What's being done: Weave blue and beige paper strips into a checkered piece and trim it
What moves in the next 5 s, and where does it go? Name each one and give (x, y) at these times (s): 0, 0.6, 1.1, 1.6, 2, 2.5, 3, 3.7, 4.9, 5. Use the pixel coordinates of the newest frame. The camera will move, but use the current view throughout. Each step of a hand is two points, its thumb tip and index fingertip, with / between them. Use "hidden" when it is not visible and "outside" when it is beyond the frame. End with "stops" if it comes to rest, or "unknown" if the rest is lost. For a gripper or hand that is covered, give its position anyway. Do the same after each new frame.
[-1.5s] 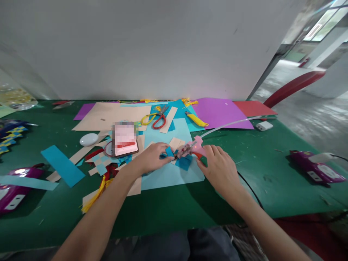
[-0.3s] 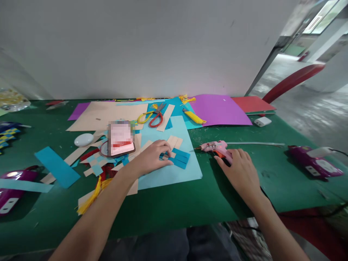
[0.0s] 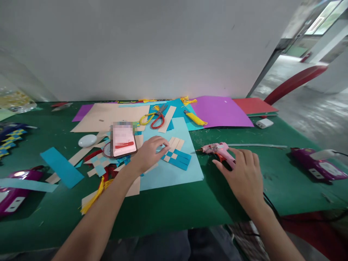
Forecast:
blue and beige woven paper piece: (175, 154) (172, 152) (175, 151) (175, 159) (177, 157) (172, 151) (158, 137) (175, 150) stops
left hand: (170, 147)/(170, 149) (166, 149)/(168, 144) (170, 151)/(167, 134) (170, 160)/(176, 140) (170, 159)/(176, 142) (165, 148)/(167, 134) (152, 131)/(150, 121) (172, 144)/(171, 133) (180, 153)/(178, 142) (181, 153)/(177, 143)
right hand: (215, 161)/(227, 150) (169, 180)/(171, 161) (169, 178)/(168, 159) (180, 164)/(184, 159) (187, 158)/(187, 166) (241, 147)/(233, 154) (308, 162)/(305, 164) (180, 153)/(179, 154) (186, 150)/(186, 158) (188, 148)/(189, 161)

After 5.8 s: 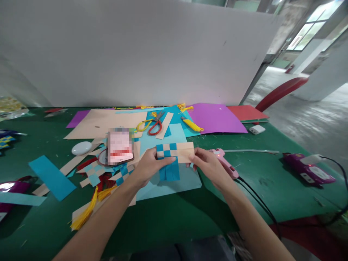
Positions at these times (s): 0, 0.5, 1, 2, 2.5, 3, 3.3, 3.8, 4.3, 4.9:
pink hot glue gun: (220, 156) (220, 156) (220, 156) (220, 156) (220, 156) (220, 156) (220, 156) (220, 156) (220, 156) (227, 148)
blue and beige woven paper piece: (171, 156) (172, 157) (166, 152) (175, 155) (176, 149) (175, 150) (175, 150) (175, 149) (158, 137) (149, 138)
left hand: (176, 158)/(173, 152) (175, 162)/(172, 156) (172, 150)/(167, 149) (171, 151)/(161, 130) (176, 154)/(172, 151) (179, 159)/(173, 156) (179, 160)/(174, 156) (179, 160)/(175, 158) (166, 143)/(161, 143) (156, 144)/(154, 141)
right hand: (188, 154)/(188, 161) (196, 149)/(194, 153) (263, 141)/(256, 148) (188, 156)/(186, 157) (190, 153)/(189, 144) (187, 158)/(188, 148) (186, 159)/(187, 145) (185, 160)/(186, 144) (239, 150)/(239, 140) (234, 159)/(236, 160)

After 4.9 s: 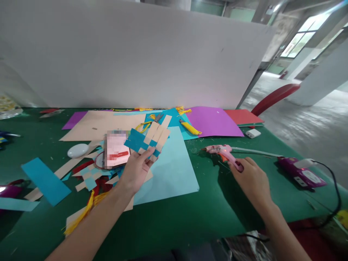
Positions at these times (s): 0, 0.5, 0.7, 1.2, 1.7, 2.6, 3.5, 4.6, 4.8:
blue and beige woven paper piece: (148, 141) (182, 179) (167, 159) (159, 163) (155, 158) (156, 153) (145, 143) (152, 151) (151, 151)
scissors with yellow and red handles: (150, 123) (150, 123) (150, 123) (143, 128) (155, 136) (198, 163) (192, 176) (187, 176) (187, 177)
left hand: (156, 148)/(153, 145) (184, 187)/(179, 185) (170, 166)/(162, 169) (163, 176)/(169, 172) (159, 170)/(160, 164) (161, 159)/(157, 159) (152, 149)/(147, 148) (161, 158)/(161, 160) (161, 158)/(159, 159)
right hand: (231, 163)/(234, 163) (209, 146)/(213, 150) (164, 133)/(167, 133) (142, 127)/(149, 120) (152, 123)/(158, 115) (189, 170)/(189, 159) (182, 182)/(183, 171) (178, 184)/(174, 174) (178, 185)/(173, 176)

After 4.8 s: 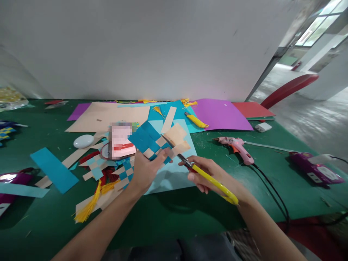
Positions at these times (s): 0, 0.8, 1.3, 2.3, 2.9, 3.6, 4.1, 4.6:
blue and beige woven paper piece: (157, 141) (157, 141) (157, 141) (158, 142) (157, 142) (158, 142) (160, 143) (178, 159)
scissors with yellow and red handles: (196, 168) (195, 169) (194, 169) (193, 169) (193, 168) (193, 169) (208, 154) (213, 153)
left hand: (168, 149)/(166, 150) (169, 150)/(167, 150) (170, 149)/(166, 149) (170, 148)/(167, 149) (169, 148)/(167, 147) (170, 148)/(167, 148) (171, 150)/(169, 149) (187, 168)/(185, 161)
right hand: (187, 176)/(180, 167) (186, 176)/(181, 170) (185, 175)/(180, 170) (183, 176)/(183, 173) (183, 176)/(183, 173) (183, 176)/(183, 170) (203, 156)/(196, 151) unknown

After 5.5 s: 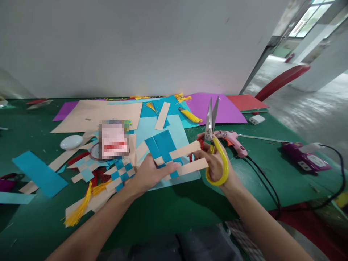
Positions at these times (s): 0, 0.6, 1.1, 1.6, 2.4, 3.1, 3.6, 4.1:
blue and beige woven paper piece: (169, 156) (171, 157) (171, 156) (171, 157) (171, 158) (183, 184) (187, 184) (179, 174)
scissors with yellow and red handles: (212, 146) (206, 150) (205, 149) (204, 150) (203, 152) (195, 150) (199, 152) (200, 151)
left hand: (180, 163)/(177, 157) (182, 167)/(180, 157) (181, 168)/(179, 158) (181, 167)/(178, 163) (181, 168)/(179, 158) (188, 198)/(189, 186) (190, 198)/(188, 192) (185, 173)/(188, 179)
right hand: (194, 149)/(198, 138) (188, 160)/(188, 140) (188, 160)/(188, 143) unknown

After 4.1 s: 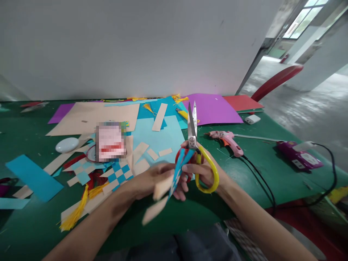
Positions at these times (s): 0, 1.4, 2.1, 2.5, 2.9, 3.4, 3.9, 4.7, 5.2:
blue and beige woven paper piece: (175, 175) (172, 156) (152, 137) (144, 135) (142, 139) (147, 142) stops
scissors with yellow and red handles: (196, 152) (207, 146) (192, 161) (190, 163) (190, 161) (187, 164) (185, 161) (181, 162) (182, 163)
left hand: (180, 174)/(184, 180) (176, 160)/(170, 156) (153, 143)/(153, 143) (148, 139)/(148, 141) (151, 142)/(148, 144) (159, 148)/(154, 146) (160, 148)/(157, 154) (160, 147)/(158, 151) (161, 147)/(159, 148)
right hand: (184, 168)/(183, 147) (190, 151)/(196, 139) (182, 162)/(184, 157) (180, 166)/(182, 160) (180, 169)/(184, 165) (176, 172)/(183, 169) (174, 171)/(179, 168) (170, 170)/(177, 168) (171, 170)/(178, 168)

